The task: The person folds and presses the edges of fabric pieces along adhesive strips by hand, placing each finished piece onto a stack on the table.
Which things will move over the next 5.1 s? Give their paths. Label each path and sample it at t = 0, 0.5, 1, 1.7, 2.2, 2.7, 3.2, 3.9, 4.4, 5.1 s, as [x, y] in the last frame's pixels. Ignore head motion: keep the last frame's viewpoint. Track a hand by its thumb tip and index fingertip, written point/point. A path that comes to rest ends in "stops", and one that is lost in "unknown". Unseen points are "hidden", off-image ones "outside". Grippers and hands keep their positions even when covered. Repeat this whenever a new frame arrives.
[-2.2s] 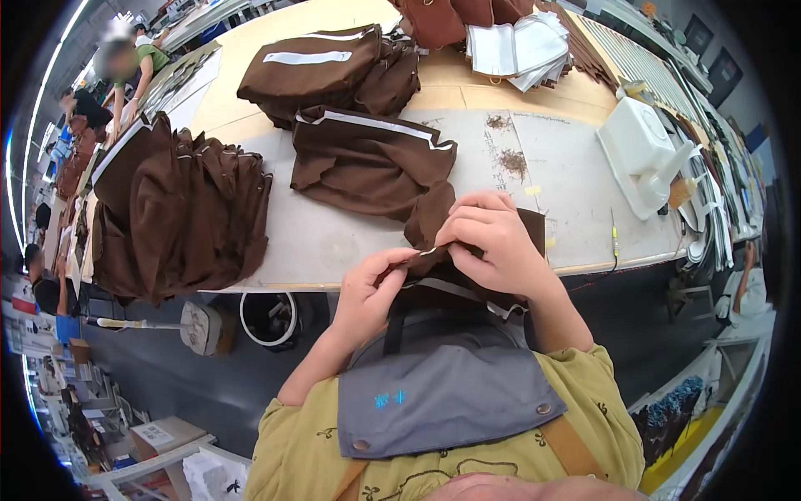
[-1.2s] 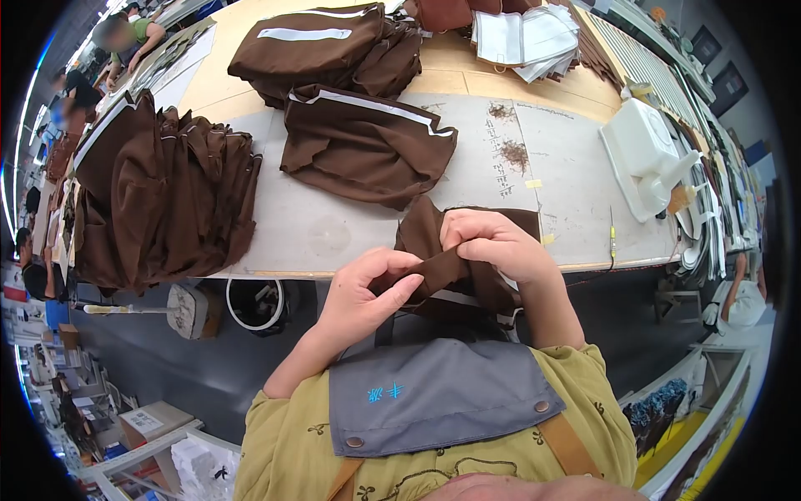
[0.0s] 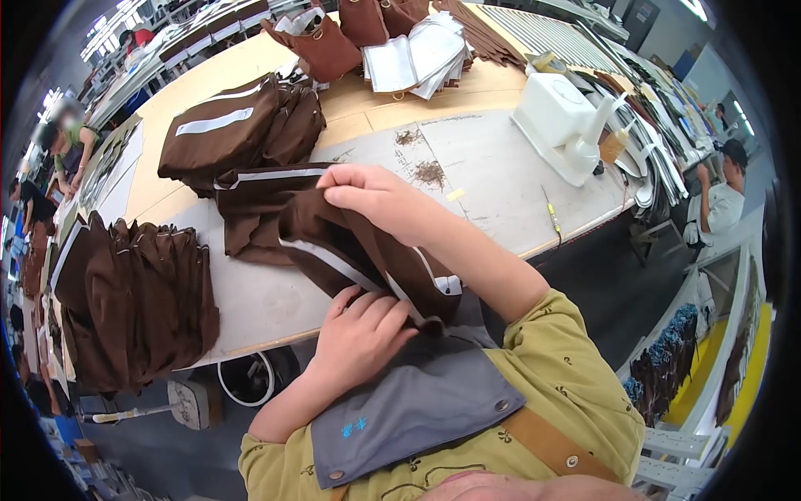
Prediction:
brown fabric bag lining with white tape: [363, 257] [327, 208] [346, 214] [348, 220] [349, 230] [353, 227] [358, 235] [353, 236] [352, 237] [355, 247]
left hand: [406, 331]/[409, 309] [397, 329]/[383, 270] [341, 300]/[335, 286] [339, 295]/[330, 277] [326, 282]/[334, 279] [351, 299]/[350, 285] [351, 296]/[351, 290] [349, 299]/[346, 294] [353, 307]/[348, 301] [350, 302]/[349, 305]
right hand: [326, 199]/[320, 201] [347, 101]/[334, 102] [378, 154]/[387, 116] [370, 292]/[375, 265] [371, 267]/[370, 260] [376, 273]/[378, 269] [378, 285]/[385, 278] [368, 296]/[366, 290] [371, 294]/[367, 294] [367, 285]/[375, 297]

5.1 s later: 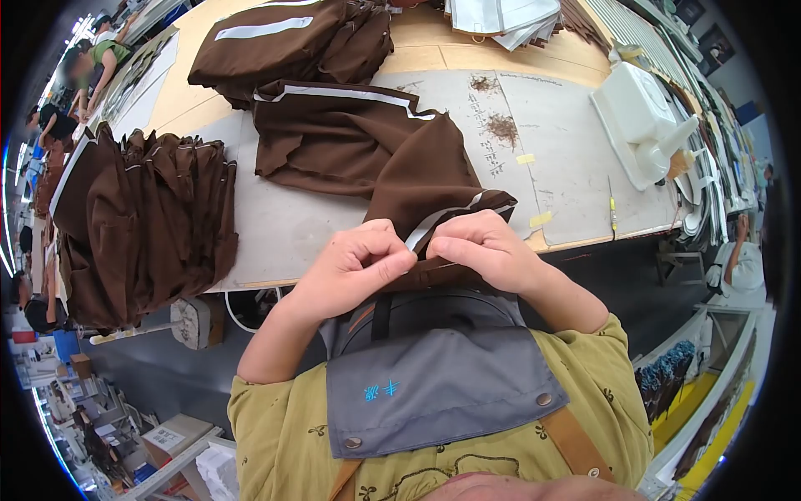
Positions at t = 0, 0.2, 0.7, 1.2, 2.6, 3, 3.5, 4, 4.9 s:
brown fabric bag lining with white tape: [428, 197] [427, 197] [428, 197] [430, 200] [426, 203] [428, 196] [474, 196] [559, 168] [401, 290]
left hand: [411, 262]/[406, 265] [410, 266]/[405, 270] [399, 260]/[409, 268] [416, 264]/[418, 265] [409, 253]/[414, 264] [416, 272]/[407, 274] [409, 274]/[383, 274] [397, 363]/[350, 230] [331, 252]/[344, 247]
right hand: [436, 246]/[438, 260] [434, 252]/[435, 264] [433, 256]/[432, 261] [452, 227]/[443, 259] [439, 270]/[440, 261] [438, 273]/[436, 266] [449, 272]/[450, 267] [458, 211]/[433, 171] [430, 229]/[426, 214]

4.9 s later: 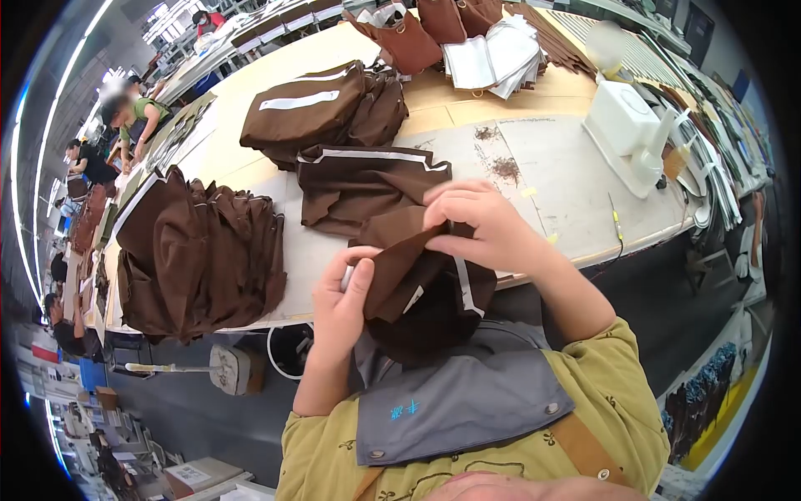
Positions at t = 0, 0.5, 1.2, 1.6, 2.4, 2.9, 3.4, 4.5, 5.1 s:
brown fabric bag lining with white tape: [419, 286] [416, 278] [414, 279] [418, 275] [444, 292] [499, 261] [399, 214] [155, 234] [155, 234]
left hand: [366, 258]/[376, 256] [350, 247]/[369, 260] [394, 259]/[391, 238] [400, 262]/[398, 257] [394, 262]/[396, 257] [413, 222]/[385, 158] [329, 200]/[319, 174] [318, 278]/[325, 265] [400, 264]/[402, 239]
right hand: [437, 238]/[432, 226] [430, 254]/[424, 239] [426, 253]/[418, 243] [430, 254]/[417, 245] [426, 262]/[419, 247] [468, 189]/[458, 178] [483, 144]/[473, 139] [436, 166]/[439, 158] [418, 177]/[416, 172]

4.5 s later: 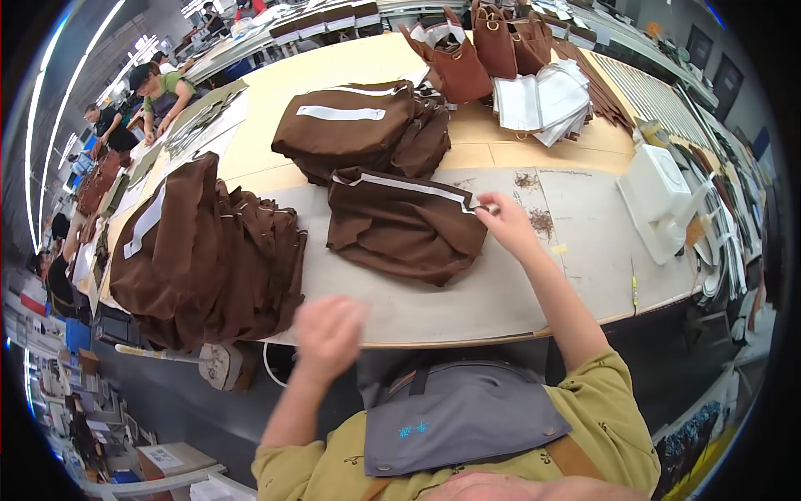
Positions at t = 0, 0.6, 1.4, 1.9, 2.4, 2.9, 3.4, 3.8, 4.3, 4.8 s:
brown fabric bag lining with white tape: [407, 228] [404, 234] [444, 292] [472, 310] [482, 322] [487, 325] [490, 324] [487, 323] [482, 321] [481, 319]
left hand: [347, 318]/[358, 308] [434, 315]/[443, 294] [393, 305]/[390, 300] [417, 353]/[440, 301] [439, 329]/[444, 318] [438, 328]/[456, 314] [457, 317]/[452, 325] [455, 333]/[453, 332] stops
right hand: [477, 212]/[480, 203] [463, 226]/[462, 221] [480, 325]/[484, 309] [490, 322]/[489, 315] [494, 316]/[491, 310] [489, 319]/[490, 316] [493, 324]/[492, 323] [485, 324]/[482, 321] [475, 331]/[472, 330] [478, 330]/[482, 327]

